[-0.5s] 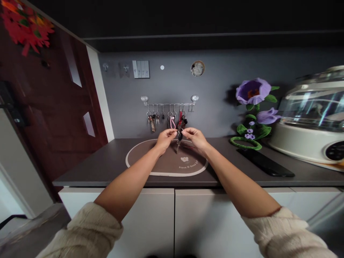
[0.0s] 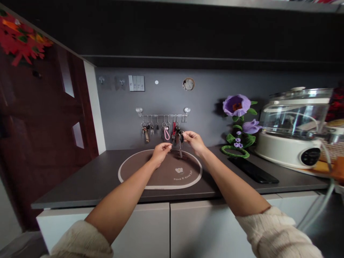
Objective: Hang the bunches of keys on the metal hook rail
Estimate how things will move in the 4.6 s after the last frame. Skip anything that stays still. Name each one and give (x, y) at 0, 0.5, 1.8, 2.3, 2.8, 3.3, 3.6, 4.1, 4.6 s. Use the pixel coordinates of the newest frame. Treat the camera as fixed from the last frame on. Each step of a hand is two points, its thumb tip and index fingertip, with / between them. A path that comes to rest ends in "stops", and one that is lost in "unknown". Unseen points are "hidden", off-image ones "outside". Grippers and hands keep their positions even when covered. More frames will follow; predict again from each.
bunch of black-headed and metal keys: (181, 139) (185, 131) (184, 130) stops
left hand: (173, 146)/(172, 145) (175, 149)/(175, 150) stops
right hand: (183, 134)/(183, 135) (185, 126)/(186, 128) (184, 125)/(184, 124) (186, 133)/(186, 133) (179, 150)/(179, 151) (179, 154)/(179, 154) (178, 153)/(178, 155) (177, 149)/(179, 150) (180, 143)/(181, 145)

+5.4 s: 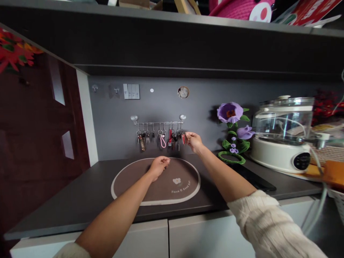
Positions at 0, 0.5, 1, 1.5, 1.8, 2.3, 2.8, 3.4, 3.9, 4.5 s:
bunch of black-headed and metal keys: (180, 137) (180, 137) (180, 137) (180, 137) (180, 137) (180, 137) (180, 137) (176, 134) (179, 132) (177, 126)
key with red tag: (184, 138) (182, 132) (183, 135) (182, 135) (182, 135) (182, 135) (182, 135) (179, 132) (183, 131) (180, 124)
key bunch with brown fob: (141, 142) (141, 142) (141, 142) (141, 142) (141, 142) (141, 142) (141, 142) (143, 135) (144, 133) (142, 132)
keys with red strap: (170, 138) (170, 138) (170, 138) (170, 138) (170, 138) (170, 138) (170, 138) (169, 134) (171, 137) (171, 130)
left hand: (171, 160)/(170, 161) (171, 160)/(170, 161) (170, 160)/(169, 161) (169, 159)/(167, 155) (167, 159)/(158, 140) (155, 190)/(140, 155) (142, 155)/(131, 141) (155, 135)/(146, 134) (153, 130)/(145, 131) (152, 133)/(150, 131)
right hand: (185, 132)/(185, 135) (184, 128)/(184, 129) (183, 131)/(183, 133) (185, 144)/(186, 143) (179, 149)/(179, 143) (172, 182)/(184, 151) (177, 154)/(185, 139) (166, 136)/(178, 132) (173, 131)/(179, 131) (172, 126)/(175, 123)

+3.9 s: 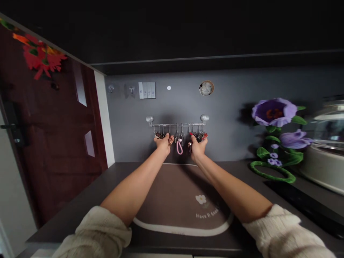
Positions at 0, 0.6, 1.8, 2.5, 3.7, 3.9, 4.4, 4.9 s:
bunch of black-headed and metal keys: (200, 137) (199, 130) hidden hidden hidden hidden hidden hidden
key with red tag: (205, 135) (203, 127) hidden hidden hidden hidden (209, 177) (209, 177)
key bunch with brown fob: (160, 136) (158, 137) (150, 184) (146, 183) stops
small bunch of dark keys: (166, 136) (165, 139) (157, 177) stops
keys with pink loop strap: (180, 145) (180, 145) (183, 138) (178, 179) (180, 181) stops
keys with red strap: (191, 143) (192, 135) (192, 186) stops
key bunch with large black fob: (196, 138) (196, 141) (199, 196) stops
left hand: (169, 133)/(161, 135) (169, 138)/(167, 135) (154, 167)/(149, 172) (151, 165)/(150, 167) (152, 149)/(148, 162) (147, 151)/(147, 154) (143, 168)/(147, 164) (146, 168)/(148, 168)
right hand: (193, 135)/(200, 135) (192, 130)/(195, 126) (179, 140)/(181, 140) (170, 168)/(177, 172) (180, 145)/(182, 160) (166, 154)/(165, 156) (157, 168)/(154, 168) (156, 169)/(153, 169)

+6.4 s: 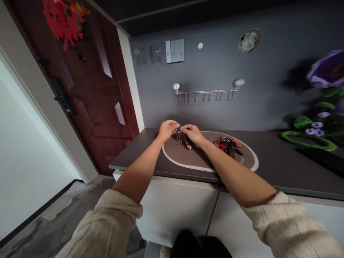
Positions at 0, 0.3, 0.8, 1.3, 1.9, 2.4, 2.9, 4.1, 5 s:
key bunch with brown fob: (183, 139) (183, 138) (185, 126) (182, 111) (180, 113) stops
small bunch of silver keys: hidden hidden (180, 142) (180, 142) (180, 142) (180, 142) (180, 142) (179, 140) (179, 135)
left hand: (180, 125)/(178, 125) (176, 120)/(178, 124) (177, 124)/(178, 128) (174, 123)/(176, 127) (174, 123)/(175, 128) (174, 123)/(175, 128) (176, 128)/(177, 129) (181, 135)/(180, 136) (180, 127)/(179, 128)
right hand: (181, 129)/(181, 130) (182, 127)/(182, 129) (187, 117)/(187, 119) (184, 102)/(184, 103) (182, 104)/(182, 104) (182, 106)/(182, 108) unknown

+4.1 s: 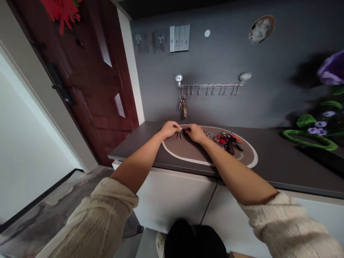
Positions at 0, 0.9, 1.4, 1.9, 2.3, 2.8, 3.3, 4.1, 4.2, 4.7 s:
small bunch of silver keys: (180, 134) (180, 128) (181, 128) (184, 127) (188, 119) (189, 100) (187, 98) (188, 103) stops
left hand: (182, 129)/(181, 130) (181, 121)/(180, 122) (182, 120)/(181, 120) (183, 119)/(183, 120) (183, 120)/(182, 122) (182, 121)/(183, 123) (182, 121)/(183, 124) (181, 121)/(182, 123) stops
right hand: (186, 131)/(183, 130) (182, 127)/(180, 125) (182, 123)/(182, 123) (185, 121)/(185, 122) (191, 113)/(190, 116) (192, 97)/(191, 96) (190, 96)/(190, 95) (189, 99)/(190, 99) (189, 99)/(189, 99) (190, 107)/(192, 103)

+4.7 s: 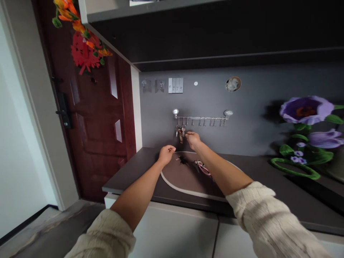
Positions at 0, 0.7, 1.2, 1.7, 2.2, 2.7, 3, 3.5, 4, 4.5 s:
small black key fob: (181, 158) (181, 158) (181, 158) (181, 154) (183, 150) (184, 150) (184, 149) (183, 150) (185, 150) (190, 147)
left hand: (175, 149)/(176, 150) (179, 159)/(179, 158) (177, 158)/(178, 159) (178, 153)/(179, 155) (181, 150)/(181, 151) (183, 152)/(183, 154) (182, 152)/(182, 153) (182, 154)/(182, 153) (184, 153)/(183, 151) (183, 153)/(182, 154)
right hand: (185, 135)/(186, 132) (186, 157)/(184, 155) (186, 159)/(184, 158) (187, 157)/(184, 155) (183, 154)/(183, 146) (184, 153)/(183, 145) (184, 152)/(182, 146) (184, 149)/(181, 146) (187, 146)/(186, 145) (191, 143)/(190, 144)

